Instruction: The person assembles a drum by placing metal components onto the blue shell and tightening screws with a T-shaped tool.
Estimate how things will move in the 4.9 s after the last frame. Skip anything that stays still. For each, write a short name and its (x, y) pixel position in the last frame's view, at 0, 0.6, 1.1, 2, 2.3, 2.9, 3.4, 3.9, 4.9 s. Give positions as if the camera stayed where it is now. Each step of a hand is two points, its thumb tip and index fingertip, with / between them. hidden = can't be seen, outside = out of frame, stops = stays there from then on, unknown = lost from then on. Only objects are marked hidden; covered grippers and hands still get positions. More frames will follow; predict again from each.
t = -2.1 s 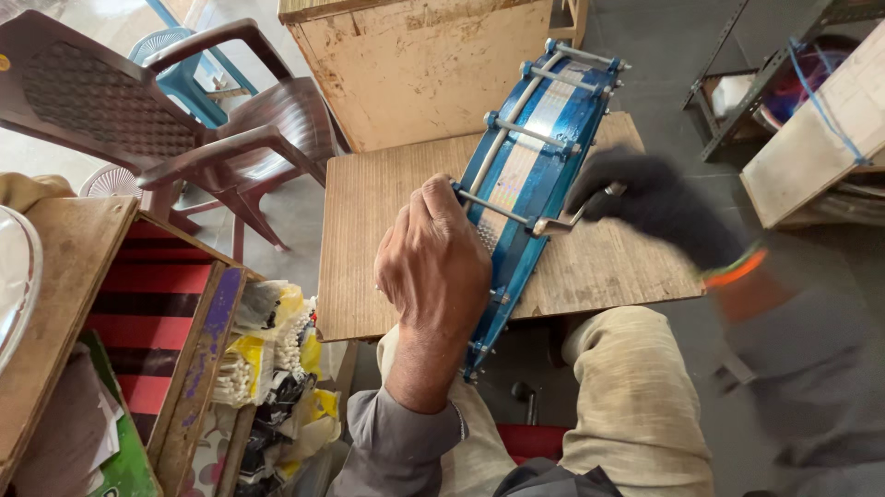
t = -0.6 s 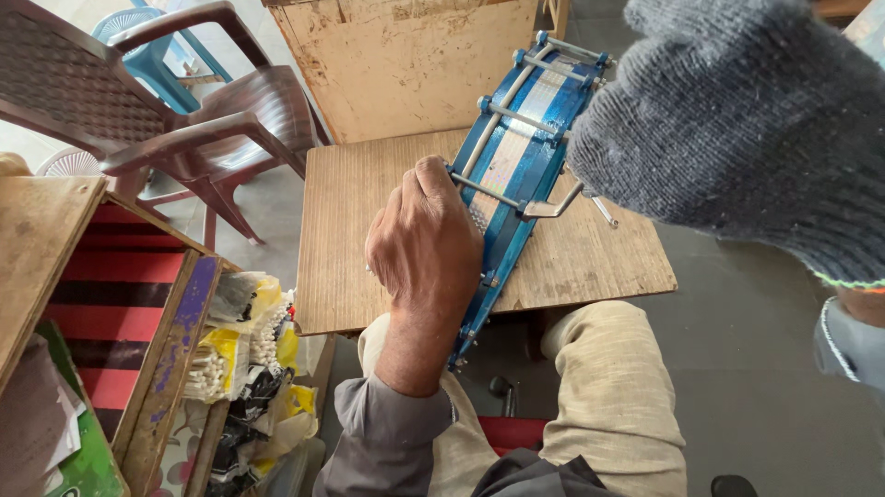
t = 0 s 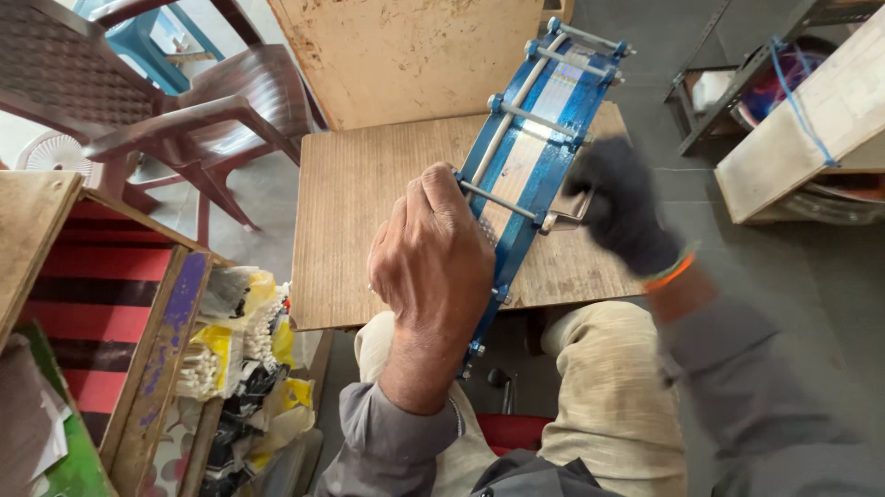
blue snare drum: (526, 179) (529, 202) (524, 193) (530, 167) (525, 174) (527, 217) (509, 200) (514, 188) (512, 193)
offset ring wrench: (586, 203) (589, 301) (628, 209) (617, 165) (554, 229) (549, 229) (550, 220) (565, 221) (573, 209)
small silver spanner: hidden hidden hidden hidden hidden hidden (380, 210) (417, 228) (422, 254)
left hand: (452, 198)/(448, 189) (444, 205)/(445, 203) (449, 201)/(449, 199) (450, 199)/(448, 191) (444, 199)/(444, 195) (428, 188)/(432, 177) (374, 216)/(375, 208) (411, 239)/(406, 214) (429, 249)/(427, 252)
right hand: (577, 206)/(576, 188) (590, 305)/(596, 297) (622, 215)/(696, 180) (591, 170)/(630, 129) (565, 247)/(542, 254) (556, 245)/(538, 269) (553, 235)/(538, 261) (567, 236)/(545, 261) (570, 232)/(538, 249)

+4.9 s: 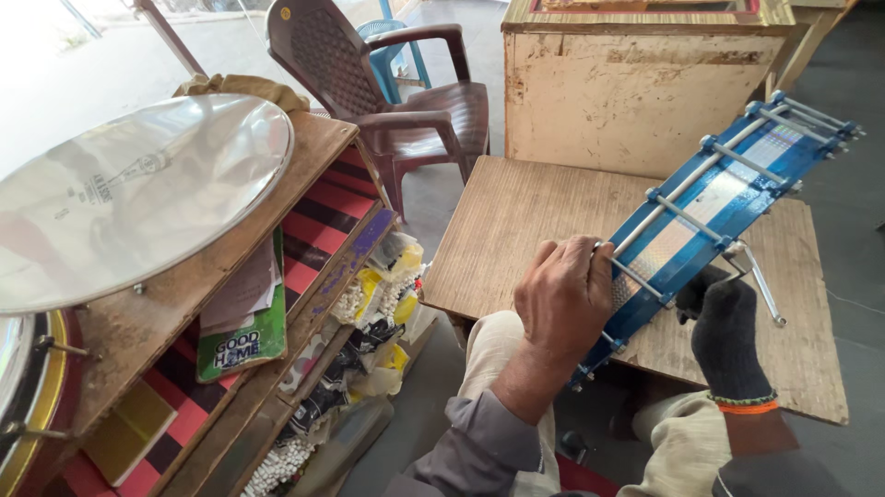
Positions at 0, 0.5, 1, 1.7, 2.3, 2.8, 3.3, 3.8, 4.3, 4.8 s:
blue snare drum: (698, 221) (707, 230) (694, 229) (695, 221) (697, 215) (682, 228) (685, 226) (691, 225) stops
offset ring wrench: (737, 272) (781, 320) (770, 328) (775, 292) (657, 353) (713, 341) (775, 361) (799, 304) (798, 298) (699, 342)
left hand: (607, 244)/(601, 248) (614, 249)/(609, 251) (609, 245)/(606, 245) (607, 242)/(608, 232) (601, 251)/(605, 229) (614, 252)/(616, 231) (599, 244)/(606, 227) stops
right hand: (730, 286)/(682, 302) (786, 322)/(799, 340) (773, 341)/(864, 316) (796, 250)/(854, 215) (662, 370)/(619, 401) (704, 347)/(672, 378) (759, 357)/(810, 355) (815, 294)/outside (792, 266)/(866, 234) (687, 332)/(694, 323)

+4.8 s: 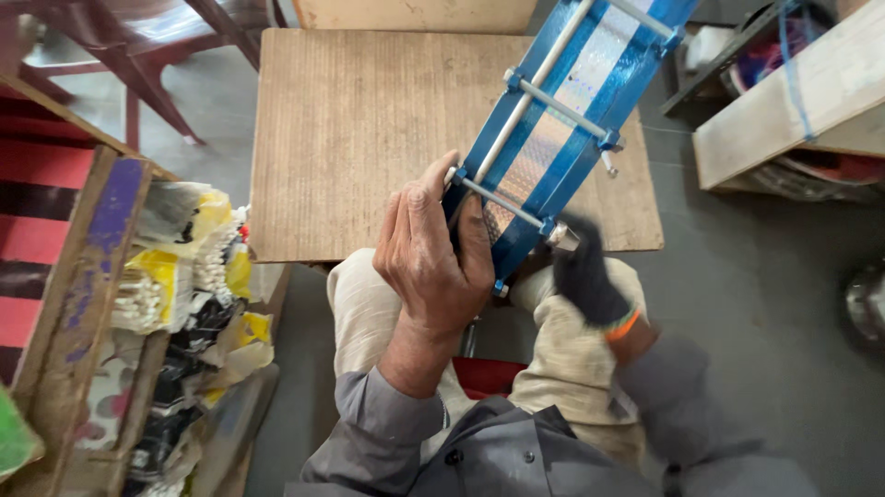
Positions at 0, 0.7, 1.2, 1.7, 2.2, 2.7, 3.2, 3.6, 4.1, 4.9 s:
blue snare drum: (553, 131) (545, 136) (541, 142) (539, 133) (550, 127) (566, 143) (540, 135) (550, 139) (542, 118) (556, 120)
offset ring wrench: (564, 240) (644, 251) (662, 193) (661, 198) (581, 210) (552, 258) (598, 170) (563, 187) (579, 175) (604, 170)
small silver spanner: (449, 175) (442, 186) (444, 182) (446, 180) (444, 183) (458, 189) (448, 122) (441, 65) (415, 132) (456, 156)
left hand: (467, 191)/(446, 153) (464, 200)/(444, 163) (464, 200)/(442, 164) (466, 192)/(442, 157) (466, 190)/(440, 157) (476, 206)/(458, 167) (485, 75)/(472, 56) (414, 83)/(416, 39) (403, 152)/(411, 131) (479, 178)/(457, 139)
right hand: (555, 240)/(554, 215) (636, 252)/(708, 236) (679, 190)/(778, 154) (676, 166)/(752, 119) (570, 165)/(569, 158) (560, 273)/(517, 297) (606, 188)/(556, 248) (579, 209)/(536, 261) (591, 193)/(545, 246) (613, 193)/(556, 247)

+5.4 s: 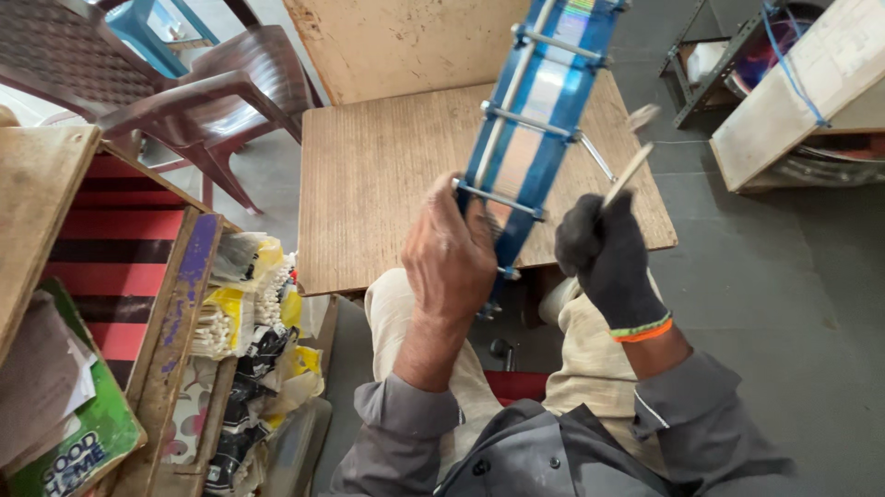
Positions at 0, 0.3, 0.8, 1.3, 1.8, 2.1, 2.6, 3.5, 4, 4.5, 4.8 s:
blue snare drum: (532, 138) (516, 134) (511, 141) (516, 135) (522, 121) (516, 118) (523, 126) (516, 121) (506, 106) (507, 125) (524, 110)
offset ring wrench: (625, 177) (614, 218) (628, 177) (618, 168) (546, 255) (552, 245) (629, 213) (604, 157) (544, 182) (552, 229) (596, 201)
left hand: (475, 200)/(451, 174) (461, 183)/(438, 156) (461, 180)/(441, 154) (465, 181)/(446, 150) (458, 176)/(441, 148) (467, 171)/(449, 142) (467, 172)/(450, 142) (468, 169)/(448, 138) (443, 179)/(423, 153) (465, 168)/(439, 140) (471, 166)/(451, 140)
right hand: (634, 187)/(587, 240) (617, 215)/(630, 220) (644, 177)/(708, 134) (636, 152)/(658, 108) (542, 239)/(530, 250) (565, 252)/(540, 296) (629, 218)/(680, 196) (650, 123)/(672, 88) (547, 176)/(549, 181) (569, 232)/(546, 285) (620, 216)/(613, 203)

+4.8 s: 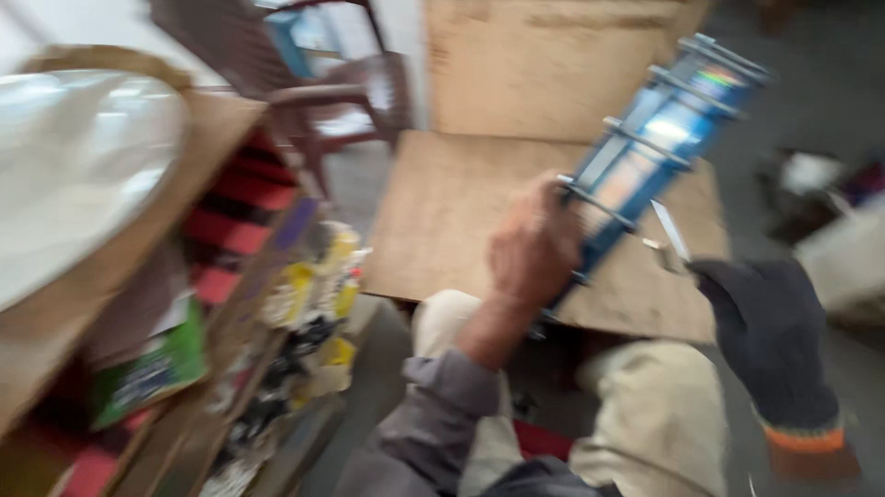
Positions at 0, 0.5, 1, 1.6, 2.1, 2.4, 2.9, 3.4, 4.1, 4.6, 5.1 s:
offset ring wrench: (684, 265) (712, 231) (734, 202) (719, 188) (652, 244) (628, 290) (715, 284) (752, 223) (749, 196) (676, 218) (630, 271)
right hand: (705, 284)/(701, 270) (733, 224)/(738, 207) (723, 212)/(783, 159) (702, 185)/(731, 140) (635, 220)/(646, 209) (634, 301)/(593, 336) (709, 283)/(746, 287) (758, 215)/(834, 197) (743, 180)/(827, 127) (673, 207)/(677, 199) (633, 279)/(589, 301)

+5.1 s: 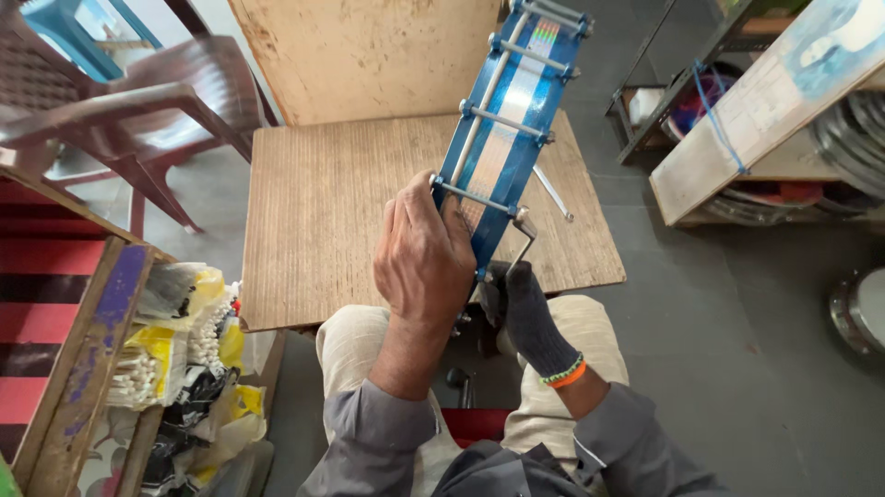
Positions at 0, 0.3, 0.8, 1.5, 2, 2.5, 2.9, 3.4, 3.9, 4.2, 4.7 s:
blue snare drum: (503, 149) (504, 172) (497, 186) (482, 178) (495, 178) (505, 167) (487, 219) (474, 213) (458, 216) (470, 232) (496, 237)
offset ring wrench: (520, 257) (538, 225) (558, 273) (581, 276) (570, 285) (545, 313) (541, 306) (471, 243) (478, 277) (505, 281) (505, 307)
small silver spanner: hidden hidden hidden hidden (399, 231) (423, 227) (435, 247) (421, 174) hidden hidden hidden
left hand: (453, 197)/(430, 171) (473, 163)/(448, 154) (446, 162)/(414, 146) (423, 183)/(416, 165) (394, 239)/(395, 213) (422, 258)/(417, 215) (430, 272)/(427, 244) (424, 186)/(418, 187) (414, 220)/(414, 226) (425, 240)/(419, 228) (442, 261)/(441, 235)
right hand: (523, 266)/(489, 294) (545, 243)/(514, 294) (557, 291)/(533, 320) (592, 292)/(550, 324) (574, 295)/(540, 329) (548, 326)/(514, 341) (458, 297)/(466, 279) (445, 257)/(459, 259) (445, 277)/(450, 254) (456, 284)/(459, 261) (474, 305)/(474, 280)

